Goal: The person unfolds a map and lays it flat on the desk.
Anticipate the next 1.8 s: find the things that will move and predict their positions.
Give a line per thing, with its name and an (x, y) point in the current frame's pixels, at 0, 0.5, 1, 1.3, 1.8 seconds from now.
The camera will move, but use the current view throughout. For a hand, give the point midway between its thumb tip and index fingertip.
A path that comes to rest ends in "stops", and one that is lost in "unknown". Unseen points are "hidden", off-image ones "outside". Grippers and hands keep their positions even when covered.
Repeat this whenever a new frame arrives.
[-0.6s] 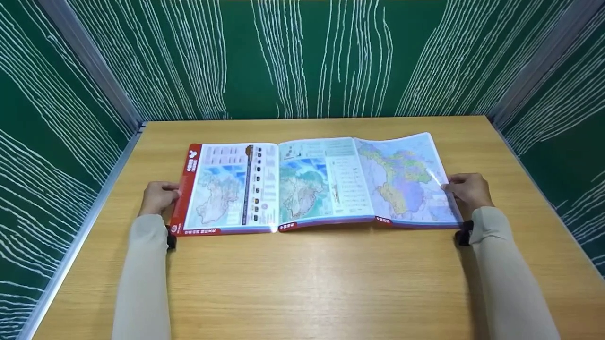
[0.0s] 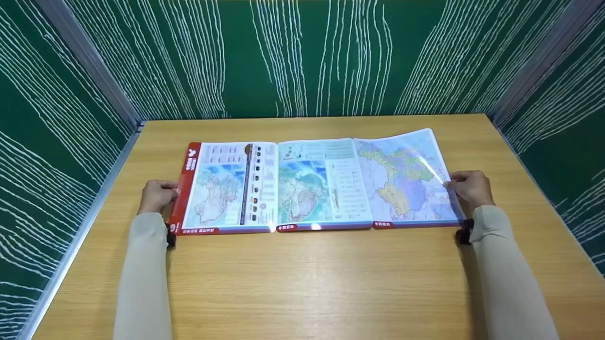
left hand: (191, 188) (191, 186) (192, 187) (190, 183) (189, 172)

